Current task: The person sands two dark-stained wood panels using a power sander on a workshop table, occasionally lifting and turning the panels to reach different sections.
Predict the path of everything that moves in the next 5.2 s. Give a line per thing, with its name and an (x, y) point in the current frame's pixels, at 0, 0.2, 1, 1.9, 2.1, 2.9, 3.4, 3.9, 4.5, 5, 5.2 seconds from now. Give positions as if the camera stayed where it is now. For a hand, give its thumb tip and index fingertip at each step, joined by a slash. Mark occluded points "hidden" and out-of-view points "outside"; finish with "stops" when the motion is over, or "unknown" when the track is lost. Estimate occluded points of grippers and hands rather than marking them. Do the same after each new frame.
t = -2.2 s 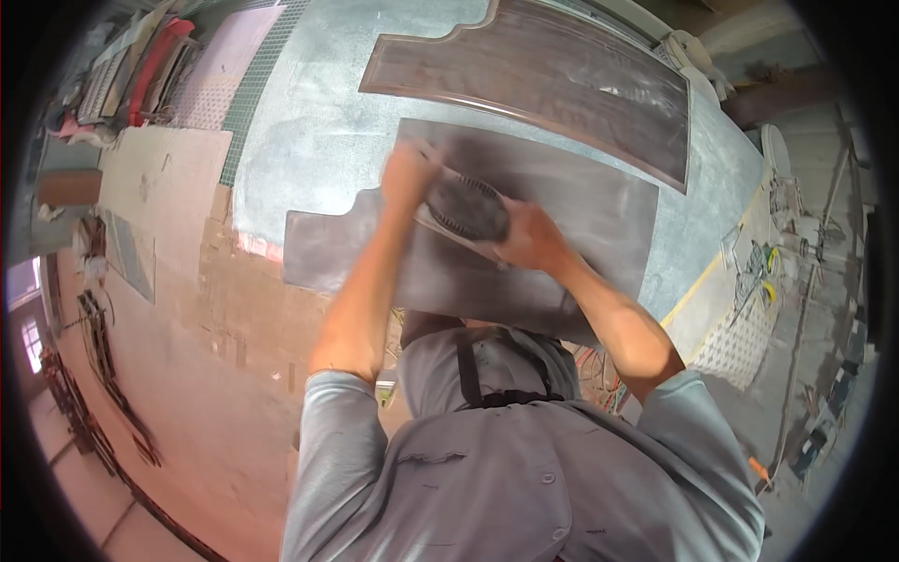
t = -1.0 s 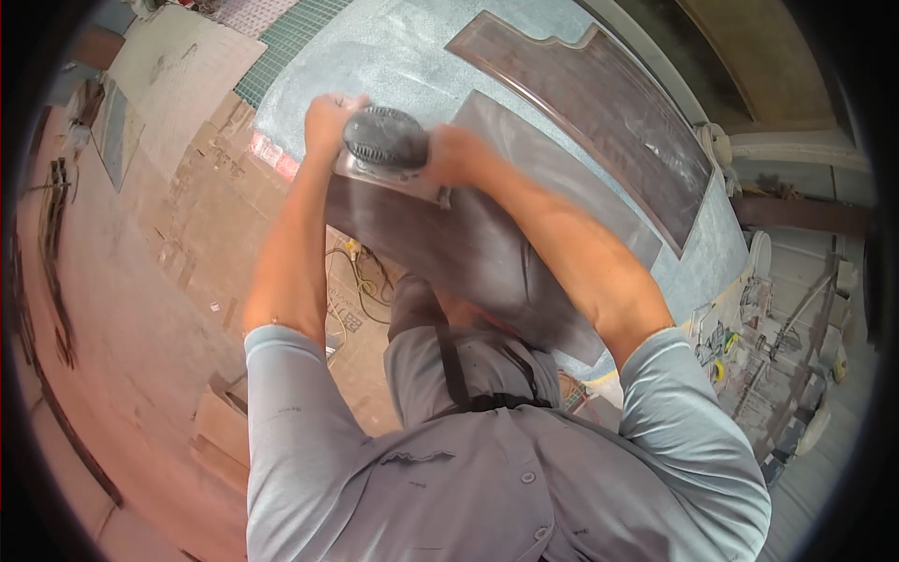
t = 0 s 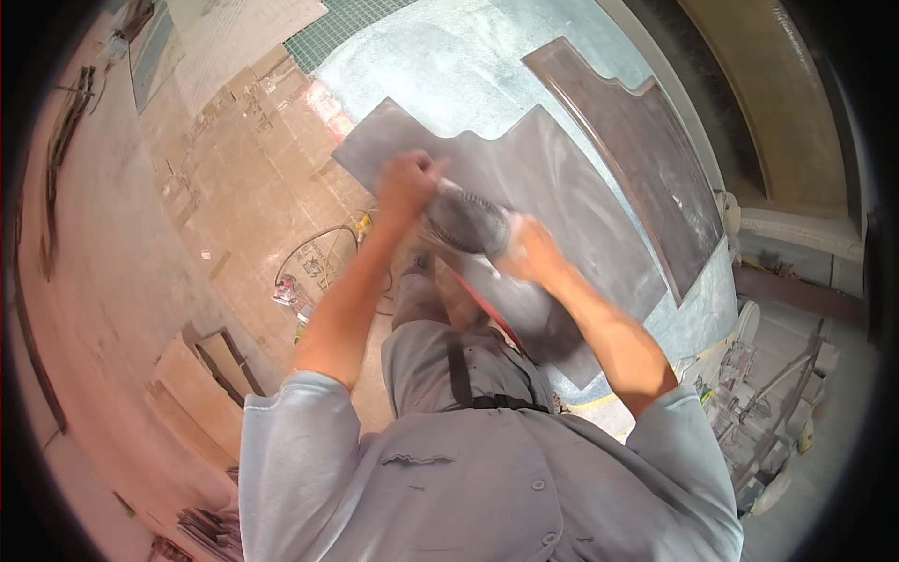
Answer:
black power sander: (466, 223) (383, 142) (571, 375) (383, 180) (345, 152) (566, 370) (589, 358) (449, 139) (637, 234) (533, 95) (538, 108)
left hand: (446, 162)/(428, 176) (371, 94)/(352, 112) (570, 328)/(555, 331) (363, 119)/(354, 135) (334, 100)/(326, 111) (593, 325)/(577, 318) (598, 314)/(584, 309) (468, 90)/(447, 102) (637, 188)/(621, 187) (537, 62)/(520, 68) (541, 70)/(525, 81)
right hand: (491, 251)/(485, 219) (407, 172)/(415, 151) (578, 387)/(581, 358) (413, 208)/(416, 162) (370, 183)/(378, 143) (558, 396)/(585, 362) (585, 378)/(601, 349) (481, 190)/(487, 167) (642, 268)/(646, 253) (563, 140)/(561, 129) (572, 148)/(569, 132)

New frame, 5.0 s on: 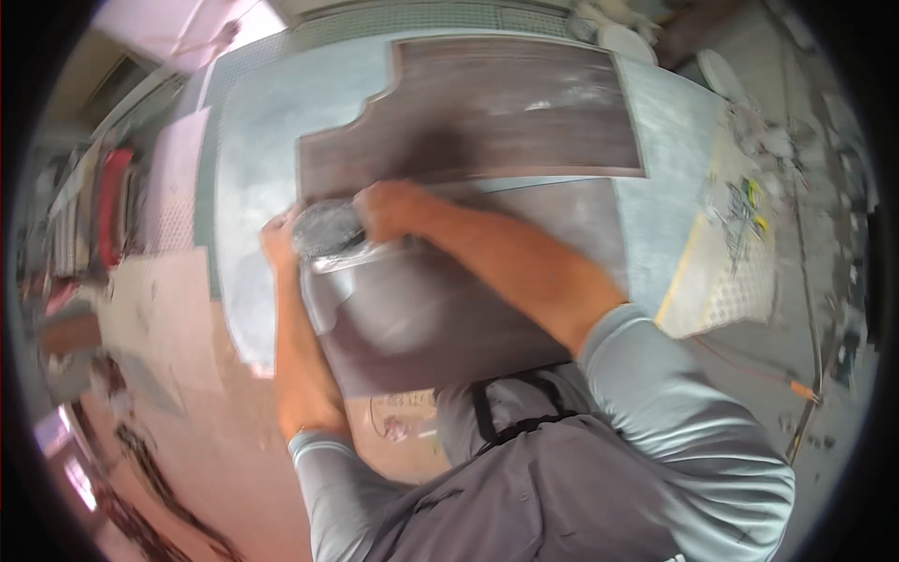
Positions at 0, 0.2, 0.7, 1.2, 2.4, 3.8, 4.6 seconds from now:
black power sander: (330, 232) (342, 240) (549, 194) (613, 239) (597, 386) (695, 273) (699, 272)
dull gray-brown notched wood panel: (464, 292) (464, 292) (464, 292) (464, 292) (464, 292) (496, 281) (546, 269)
left hand: (303, 203)/(305, 218) (312, 205)/(317, 225) (516, 161)/(507, 177) (594, 208)/(585, 223) (575, 356)/(571, 371) (460, 355)/(468, 349) (489, 365)/(480, 347)
right hand: (383, 235)/(375, 222) (393, 236)/(380, 219) (587, 214)/(576, 191) (641, 250)/(626, 228) (620, 394)/(611, 357) (700, 300)/(706, 281) (652, 289)/(649, 272)

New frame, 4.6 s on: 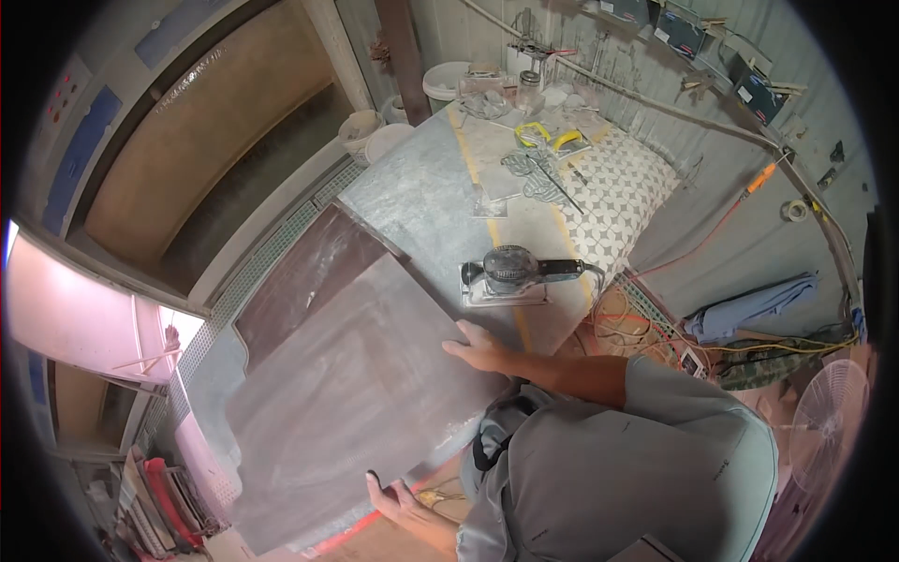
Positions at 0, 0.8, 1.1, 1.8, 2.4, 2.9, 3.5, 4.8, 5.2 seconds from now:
dull gray-brown notched wood panel: (351, 405) (462, 168) (461, 168) (456, 169) (396, 199) (401, 210) (400, 220) (408, 199) (417, 197)
dark brown notched wood panel with molded border: (302, 281) (302, 281) (302, 281) (308, 298) (343, 440) stops
flat gray sanding pad: (489, 201) (489, 201) (489, 201) (489, 201) (489, 201) (489, 201) (488, 190) (552, 278) (550, 298)
left hand: (384, 479)/(368, 472) (386, 209)/(401, 207) (374, 277)/(384, 272) (341, 316)/(350, 309) (382, 486)/(394, 483) (357, 283)/(362, 289) (358, 281)/(355, 280) (393, 258)/(386, 288) (409, 252)/(401, 282)
right hand: (443, 347)/(460, 323) (554, 200)/(544, 187) (540, 186)/(534, 181) (523, 181)/(530, 187) (430, 248)/(426, 233) (422, 258)/(418, 266) (487, 208)/(504, 207) (575, 283)/(569, 284) (568, 300)/(561, 291)

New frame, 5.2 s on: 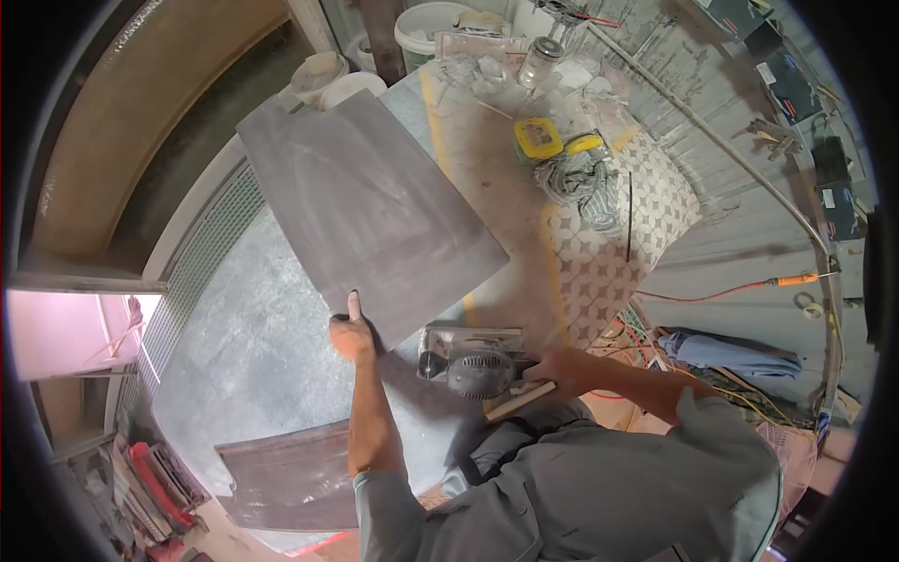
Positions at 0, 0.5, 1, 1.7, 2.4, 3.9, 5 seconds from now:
black power sander: (479, 370) (536, 350) (525, 339) (547, 325) (356, 484) (240, 466) (293, 428)
dull gray-brown notched wood panel: (368, 214) (408, 215) stops
dark brown notched wood panel with molded border: (298, 478) (298, 478) (298, 478) (314, 485) (300, 488) (319, 468) (319, 468)
flat gray sanding pad: (521, 400) (593, 374) (588, 242) hidden hidden hidden hidden
left hand: (356, 293)/(349, 322) (430, 305)/(410, 327) (419, 361)/(420, 375) (377, 500)/(386, 498) (336, 526)/(344, 525) (210, 458)/(215, 458) (247, 429)/(247, 428)
right hand: (542, 398)/(537, 385) (612, 370)/(602, 356) (599, 248)/(607, 243) (567, 372)/(560, 352) (365, 529)/(340, 500) (241, 480)/(237, 470) (280, 464)/(260, 443)

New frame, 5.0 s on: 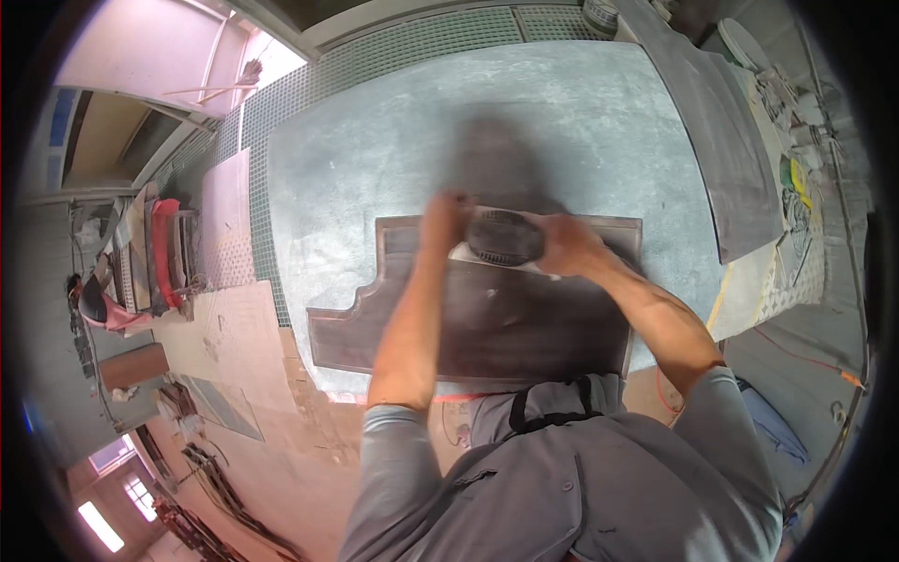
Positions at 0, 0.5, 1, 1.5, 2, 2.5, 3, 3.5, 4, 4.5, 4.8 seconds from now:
black power sander: (503, 237) (370, 256) (571, 227) (580, 369) (581, 240) (591, 367) (375, 365) (621, 360) (483, 361) (363, 346) (525, 345)
left hand: (472, 202)/(465, 202) (359, 218)/(355, 229) (567, 194)/(551, 198) (586, 329)/(570, 334) (594, 221)/(575, 229) (581, 345)/(567, 346) (368, 337)/(362, 350) (594, 342)/(577, 344) (428, 354)/(423, 365) (329, 335)/(328, 348) (488, 326)/(472, 336)
right hand: (537, 259)/(518, 222) (418, 263)/(419, 247) (614, 250)/(607, 229) (631, 383)/(621, 339) (639, 285)/(633, 255) (618, 400)/(614, 357) (421, 390)/(414, 357) (637, 389)/(627, 350) (499, 391)/(469, 355) (380, 382)/(363, 352) (541, 376)/(526, 336)

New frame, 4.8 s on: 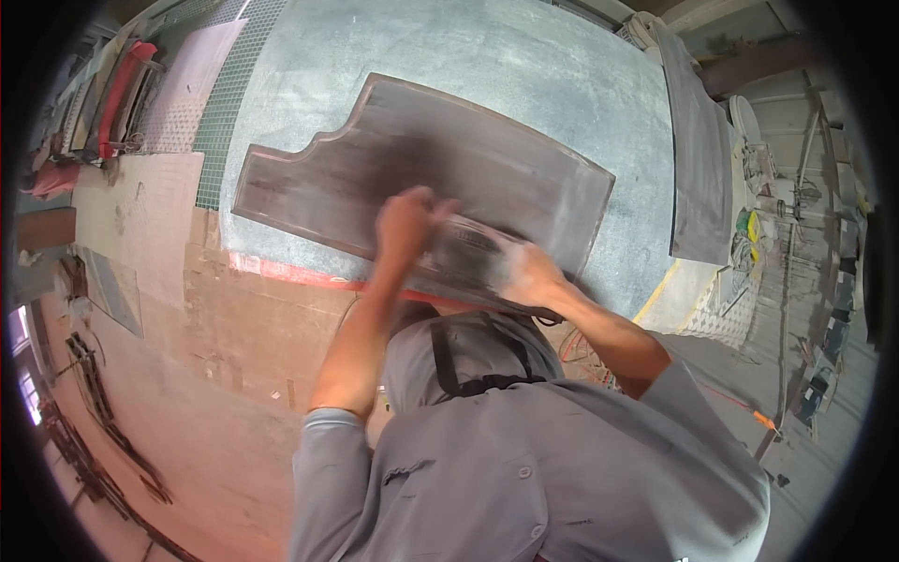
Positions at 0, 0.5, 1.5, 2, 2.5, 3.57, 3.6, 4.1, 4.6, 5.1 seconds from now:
black power sander: (468, 257) (544, 274) (548, 247) (521, 210) (344, 126) (451, 118) (435, 112) (420, 141) (594, 241) (391, 93)
left hand: (452, 204)/(428, 213) (523, 223)/(504, 224) (540, 194)/(513, 200) (491, 154)/(472, 165) (325, 87)/(312, 111) (422, 79)/(412, 92) (404, 77)/(395, 90) (404, 92)/(387, 111) (587, 180)/(569, 186) (379, 46)/(364, 63)
right hand: (492, 276)/(488, 228) (556, 293)/(551, 253) (566, 273)/(564, 240) (546, 233)/(539, 201) (378, 142)/(376, 122) (493, 141)/(493, 128) (475, 134)/(474, 120) (462, 164)/(457, 139) (594, 265)/(594, 249) (411, 126)/(425, 108)

